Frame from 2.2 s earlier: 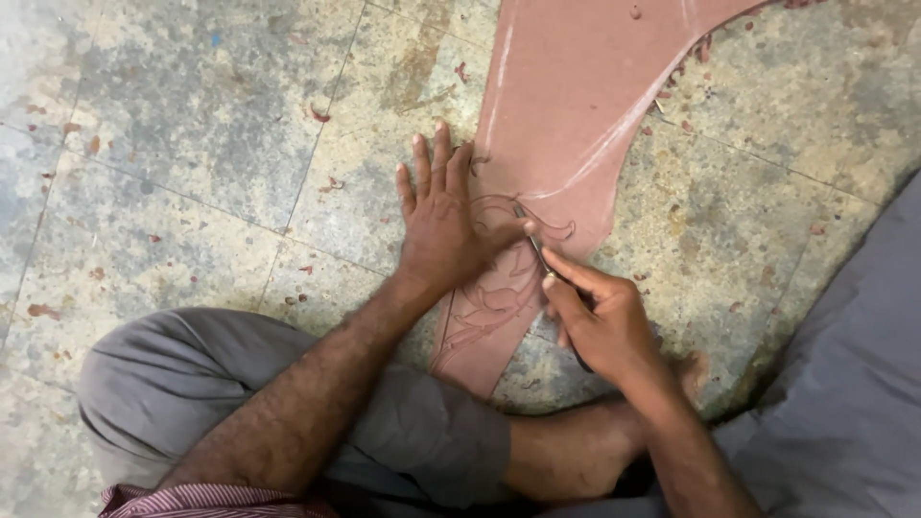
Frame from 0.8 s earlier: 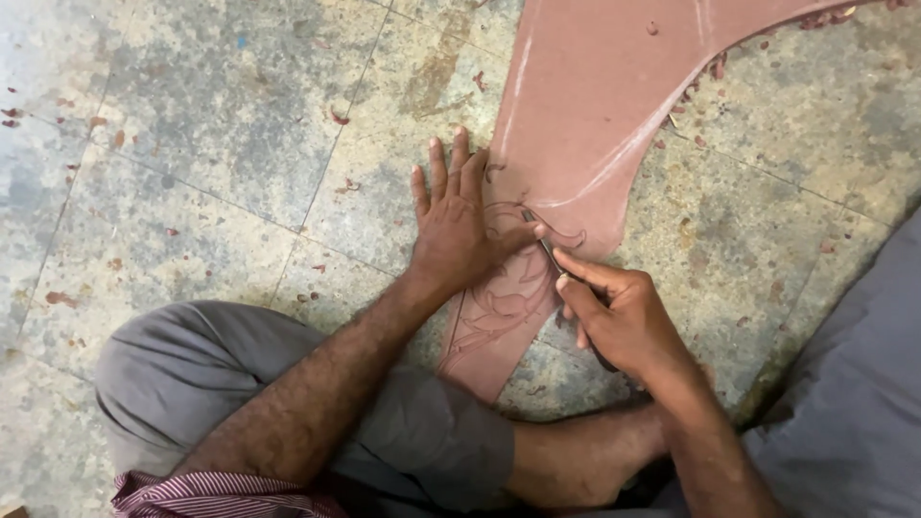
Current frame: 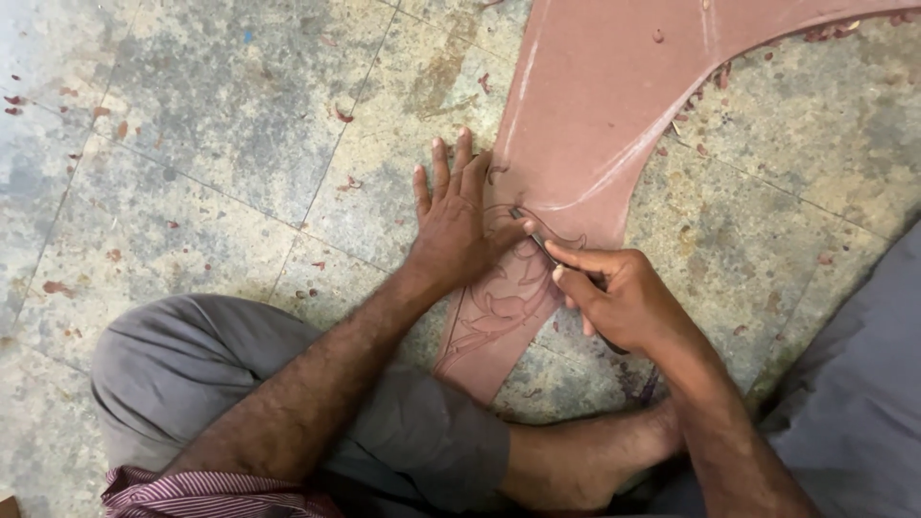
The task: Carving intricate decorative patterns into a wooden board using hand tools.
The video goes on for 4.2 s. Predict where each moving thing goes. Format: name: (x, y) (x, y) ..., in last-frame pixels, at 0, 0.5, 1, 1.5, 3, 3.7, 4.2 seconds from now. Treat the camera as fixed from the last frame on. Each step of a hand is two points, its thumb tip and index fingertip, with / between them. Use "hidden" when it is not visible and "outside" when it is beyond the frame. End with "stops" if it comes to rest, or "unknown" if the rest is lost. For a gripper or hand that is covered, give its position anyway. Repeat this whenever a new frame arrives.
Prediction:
carving gouge with dark handle: (566, 278) (564, 275) (571, 269) (565, 272) (561, 303) (552, 289) (551, 287)
left hand: (534, 231)/(485, 153) (525, 227)/(484, 153) (532, 227)/(481, 150) (530, 226)/(489, 151) (500, 212)/(485, 156) (541, 240)/(531, 259) (539, 237)/(532, 256)
right hand: (558, 277)/(543, 247) (554, 273)/(539, 245) (560, 271)/(545, 245) (554, 272)/(540, 247) (554, 298)/(560, 262) (550, 292)/(545, 254) (549, 287)/(541, 253)

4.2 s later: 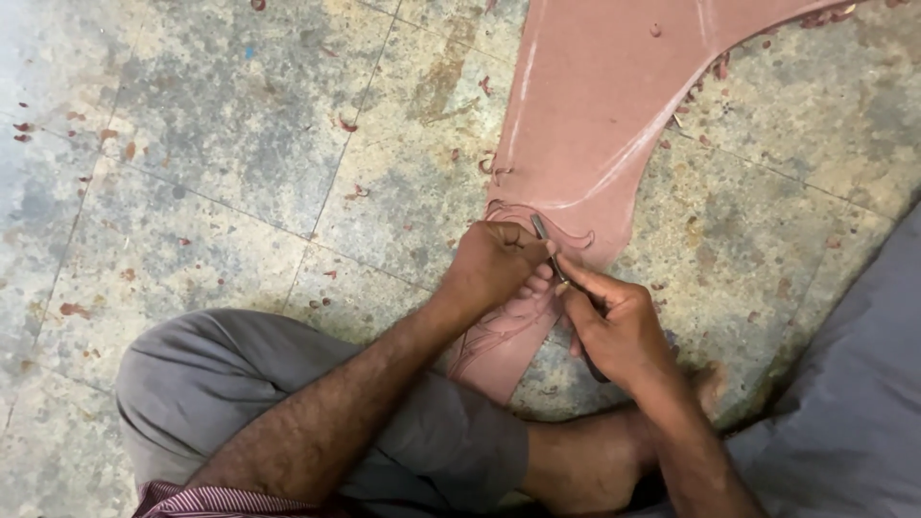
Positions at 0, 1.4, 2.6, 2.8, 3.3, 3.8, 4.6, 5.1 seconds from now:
carving gouge with dark handle: (567, 294) (565, 279) (549, 281) (552, 282) (552, 281) (584, 276) (569, 304) (572, 301)
left hand: (552, 244)/(546, 263) (539, 231)/(539, 253) (526, 232)/(525, 257) (528, 232)/(530, 253) (527, 232)/(527, 255) (542, 248)/(544, 234) (538, 260)/(527, 269) (556, 243)/(551, 260)
right hand: (566, 294)/(555, 260) (566, 276)/(550, 246) (549, 275)/(544, 243) (552, 281)/(539, 248) (550, 277)/(536, 247) (573, 279)/(561, 241) (562, 303)/(558, 267) (567, 299)/(561, 258)

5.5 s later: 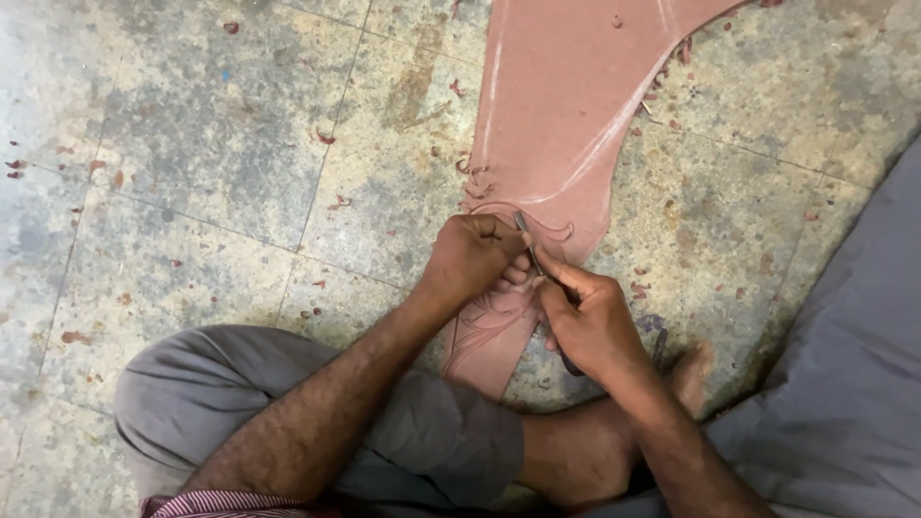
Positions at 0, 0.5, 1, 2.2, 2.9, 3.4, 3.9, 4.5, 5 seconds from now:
carving gouge with dark handle: (545, 289) (547, 290) (545, 287) (544, 278) (550, 273) (568, 297) (554, 303) (552, 293) (549, 288)
left hand: (526, 235)/(522, 255) (527, 236)/(523, 255) (522, 231)/(520, 250) (515, 226)/(516, 243) (503, 221)/(490, 232) (476, 216)/(463, 223) (542, 251)/(532, 263) (540, 243)/(530, 262) (539, 239)/(531, 259)
right hand: (543, 287)/(532, 251) (544, 289)/(535, 252) (543, 284)/(530, 247) (541, 275)/(529, 241) (539, 275)/(529, 235) (564, 293)/(561, 256) (545, 303)/(541, 259) (550, 292)/(541, 254) (547, 287)/(539, 253)

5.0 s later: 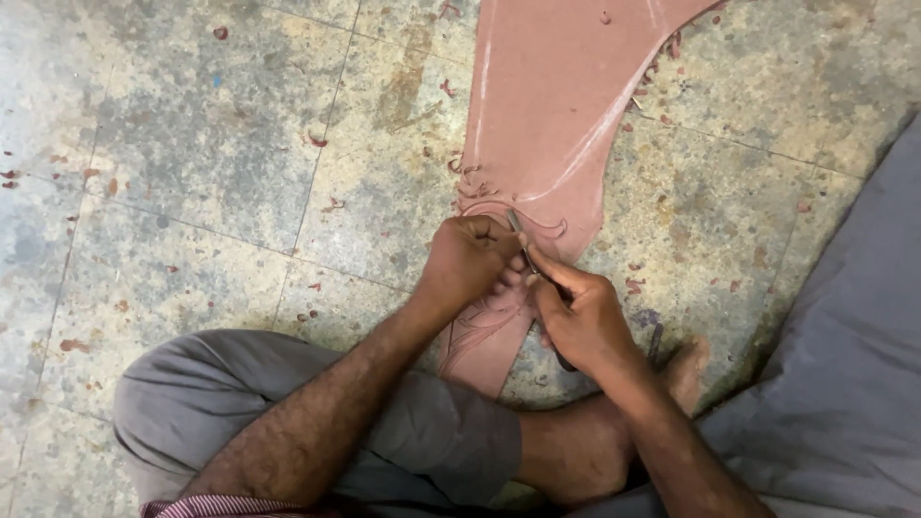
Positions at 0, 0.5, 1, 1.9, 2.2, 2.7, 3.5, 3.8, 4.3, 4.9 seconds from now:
carving gouge with dark handle: (538, 286) (542, 286) (547, 285) (539, 298) (538, 295) (535, 283) (526, 272) (529, 271) (602, 266) (548, 266)
left hand: (526, 238)/(519, 258) (529, 236)/(520, 257) (527, 235)/(522, 253) (526, 249)/(522, 264) (528, 244)/(521, 262) (518, 228)/(513, 248) (509, 222)/(506, 241) (505, 222)/(505, 244) (535, 272)/(540, 227) (501, 258)/(488, 261)
right hand: (535, 285)/(527, 252) (538, 284)/(528, 249) (541, 280)/(528, 244) (535, 297)/(533, 259) (535, 290)/(528, 250) (528, 279)/(519, 243) (525, 270)/(515, 234) (523, 267)/(506, 233) (586, 257)/(586, 257) (536, 263)/(536, 231)

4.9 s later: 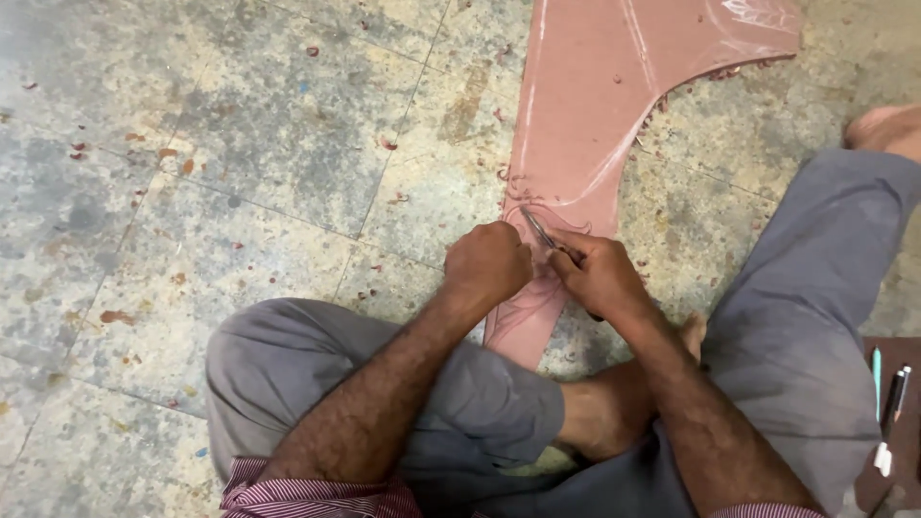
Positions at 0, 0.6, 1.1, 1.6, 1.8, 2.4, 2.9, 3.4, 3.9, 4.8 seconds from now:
carving gouge with dark handle: (560, 260) (647, 283) (621, 295) (616, 295) (618, 299) (614, 280) (609, 263) (586, 254) (573, 265) (524, 283)
left hand: (527, 249)/(510, 256) (586, 294)/(592, 227) (526, 248)/(534, 226) (533, 236)/(538, 211) (523, 232)/(520, 220) (543, 241)/(534, 208) (510, 239)/(503, 228) (547, 274)/(549, 281) (549, 262)/(545, 275) (515, 248)/(524, 265)
right hand: (552, 256)/(549, 234) (641, 272)/(641, 256) (617, 291)/(615, 275) (611, 291)/(609, 275) (614, 295)/(612, 278) (606, 281)/(607, 267) (605, 258)/(603, 250) (581, 250)/(572, 245) (571, 261)/(557, 260) (524, 292)/(529, 266)

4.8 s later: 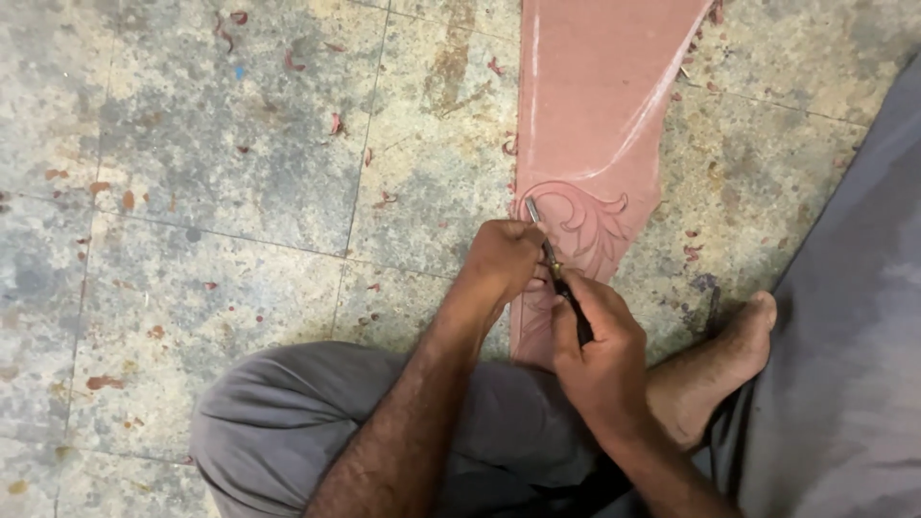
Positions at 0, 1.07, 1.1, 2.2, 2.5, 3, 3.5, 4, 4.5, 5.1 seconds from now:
carving gouge with dark handle: (558, 278) (552, 277) (552, 277) (556, 279) (556, 276) (595, 258) (587, 262) (557, 275) stops
left hand: (542, 228)/(553, 246) (541, 227)/(555, 248) (541, 227)/(555, 248) (544, 227)/(552, 252) (544, 225)/(552, 252) (542, 226)/(535, 226) (536, 248)/(521, 191) (545, 240)/(544, 268) (544, 235)/(545, 263) (541, 232)/(548, 259)
right hand: (563, 300)/(567, 268) (558, 302)/(558, 268) (559, 302)/(558, 268) (560, 299)/(561, 265) (560, 297)/(562, 265) (591, 276)/(591, 248) (590, 281)/(595, 252) (568, 299)/(567, 268) (561, 295)/(558, 261) (559, 289)/(559, 257)

